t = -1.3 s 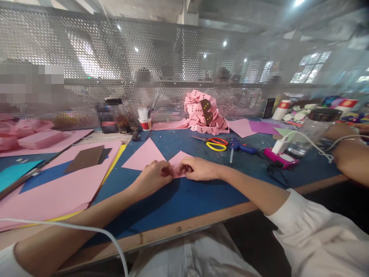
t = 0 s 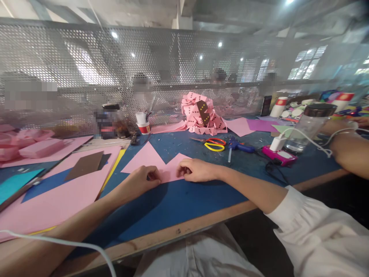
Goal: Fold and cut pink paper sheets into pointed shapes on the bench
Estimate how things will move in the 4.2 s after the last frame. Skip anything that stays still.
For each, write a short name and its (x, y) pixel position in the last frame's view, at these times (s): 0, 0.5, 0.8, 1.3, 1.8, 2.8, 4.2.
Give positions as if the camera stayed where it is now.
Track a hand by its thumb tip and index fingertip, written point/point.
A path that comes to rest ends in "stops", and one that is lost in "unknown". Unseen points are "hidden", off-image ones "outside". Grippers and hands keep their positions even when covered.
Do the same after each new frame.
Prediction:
left hand: (159, 181)/(159, 182) (155, 182)/(154, 183) (151, 183)/(150, 184) (148, 184)/(146, 185) (142, 185)/(141, 186) (166, 179)/(168, 180) (167, 178)/(168, 180)
right hand: (188, 177)/(178, 177) (187, 177)/(179, 177) (188, 177)/(179, 177) (188, 177)/(179, 178) (188, 177)/(179, 178) (191, 176)/(180, 177) (206, 172)/(193, 172)

